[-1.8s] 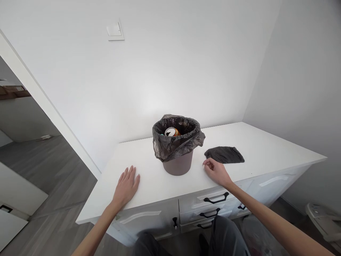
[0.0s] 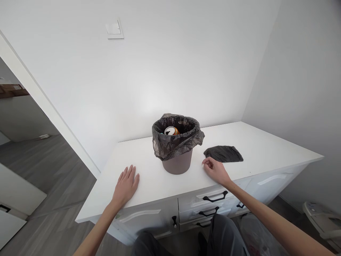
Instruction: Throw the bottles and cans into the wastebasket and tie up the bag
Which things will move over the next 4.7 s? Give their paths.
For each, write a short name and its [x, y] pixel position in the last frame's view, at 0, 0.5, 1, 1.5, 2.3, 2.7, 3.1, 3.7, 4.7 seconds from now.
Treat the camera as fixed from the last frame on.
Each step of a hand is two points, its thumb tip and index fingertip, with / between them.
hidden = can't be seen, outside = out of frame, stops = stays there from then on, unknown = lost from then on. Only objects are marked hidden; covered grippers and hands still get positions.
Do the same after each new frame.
mauve plastic wastebasket: [176, 151] [176, 151] [176, 151] [176, 151] [171, 151] [162, 157] [158, 168] [158, 173] [158, 173]
black trash bag with bottles and cans: [177, 136] [177, 136] [177, 136] [177, 136] [171, 140] [162, 152] [157, 162] [156, 139] [157, 140]
left hand: [138, 176]/[135, 168] [138, 176]/[135, 168] [138, 176]/[135, 168] [136, 176]/[134, 168] [137, 160]/[137, 156] [133, 133]/[143, 137] [126, 139]/[132, 146] [103, 126]/[93, 125] [134, 128]/[136, 129]
right hand: [205, 165]/[203, 165] [205, 165]/[203, 164] [205, 165]/[203, 165] [202, 161]/[200, 161] [188, 128]/[189, 129] [181, 130]/[180, 128] [176, 135]/[176, 133] [203, 112]/[205, 109] [178, 120]/[173, 122]

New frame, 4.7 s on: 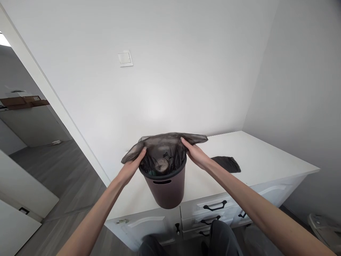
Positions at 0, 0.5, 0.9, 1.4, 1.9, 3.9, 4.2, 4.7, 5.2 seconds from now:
black trash bag with bottles and cans: [163, 154] [162, 155] [159, 155] [157, 158] [153, 161] [170, 161] [173, 160] [169, 161] [167, 162]
left hand: [146, 148]/[146, 146] [132, 131]/[132, 136] [145, 120]/[148, 131] [149, 128]/[148, 133] [135, 134]/[137, 148] [165, 156]/[167, 162] [163, 150]/[165, 158] [163, 143]/[166, 167] [161, 137]/[156, 157]
right hand: [181, 141]/[177, 140] [185, 122]/[181, 128] [157, 118]/[160, 130] [149, 138]/[154, 141] [147, 135]/[144, 139] [171, 143]/[169, 153] [183, 151]/[170, 148] [174, 144]/[170, 150] [164, 146]/[162, 143]

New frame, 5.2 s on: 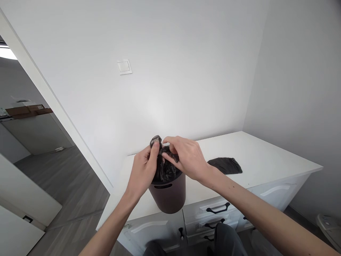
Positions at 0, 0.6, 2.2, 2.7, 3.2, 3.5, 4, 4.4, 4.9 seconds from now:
mauve plastic wastebasket: [168, 188] [168, 188] [165, 176] [163, 166] stops
black trash bag with bottles and cans: [166, 166] [159, 165] [208, 135] [204, 145] [209, 146] [208, 144] [207, 142] stops
left hand: [160, 142]/[156, 161] [141, 148]/[139, 159] [165, 184]/[159, 179] [166, 169]/[160, 165] [167, 165]/[162, 162] [168, 165]/[162, 162] [167, 167]/[163, 161] [160, 181]/[145, 167] [148, 191]/[140, 184]
right hand: [163, 150]/[160, 147] [177, 173]/[175, 170] [224, 122]/[225, 125] [217, 135]/[220, 139] [223, 142]/[224, 144] [228, 145]/[227, 146] [221, 165]/[223, 161] [212, 173]/[214, 165] [208, 175]/[210, 167]

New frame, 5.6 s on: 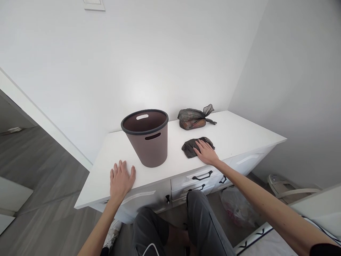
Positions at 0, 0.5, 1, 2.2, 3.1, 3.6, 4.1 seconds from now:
empty black trash bag: [196, 146] [196, 146] [196, 146] [184, 188] [181, 176] [183, 162] [178, 170]
left hand: [133, 168]/[125, 163] [133, 168]/[125, 162] [134, 168]/[126, 163] [170, 186]/[170, 174] [162, 172]/[164, 165] [161, 188]/[160, 176] [182, 181]/[179, 181]
right hand: [195, 149]/[196, 142] [195, 148]/[196, 142] [195, 149]/[197, 142] [189, 177]/[182, 184] [192, 162]/[190, 163] [208, 144]/[205, 149] [214, 152]/[199, 151]

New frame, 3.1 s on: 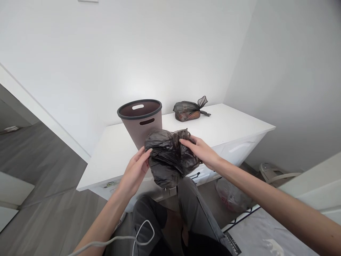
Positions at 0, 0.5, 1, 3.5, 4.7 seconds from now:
empty black trash bag: [171, 156] [174, 145] [166, 147] [99, 235] hidden
left hand: [152, 149]/[155, 145] [150, 159]/[148, 148] [165, 148]/[163, 150] [90, 171]/[92, 147] unknown
right hand: [178, 140]/[178, 143] [190, 120]/[189, 128] [186, 117]/[179, 122] [97, 255]/[103, 246] unknown

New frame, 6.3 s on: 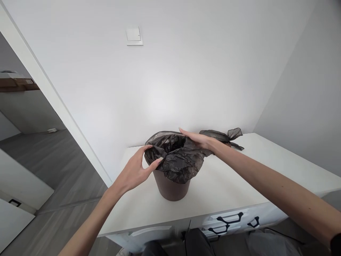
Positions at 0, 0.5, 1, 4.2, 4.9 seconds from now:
black trash bag with bottles and cans: [218, 138] [218, 138] [218, 138] [218, 141] [207, 143]
empty black trash bag: [176, 155] [173, 157] [172, 165] [269, 156] [269, 156]
left hand: [158, 158]/[153, 147] [145, 159]/[140, 157] [140, 176]/[136, 172] [155, 172]/[155, 171] [154, 174]/[156, 173]
right hand: [178, 129]/[174, 140] [205, 155]/[201, 147] [202, 194]/[199, 200] [224, 145]/[233, 143] [220, 155]/[225, 152]

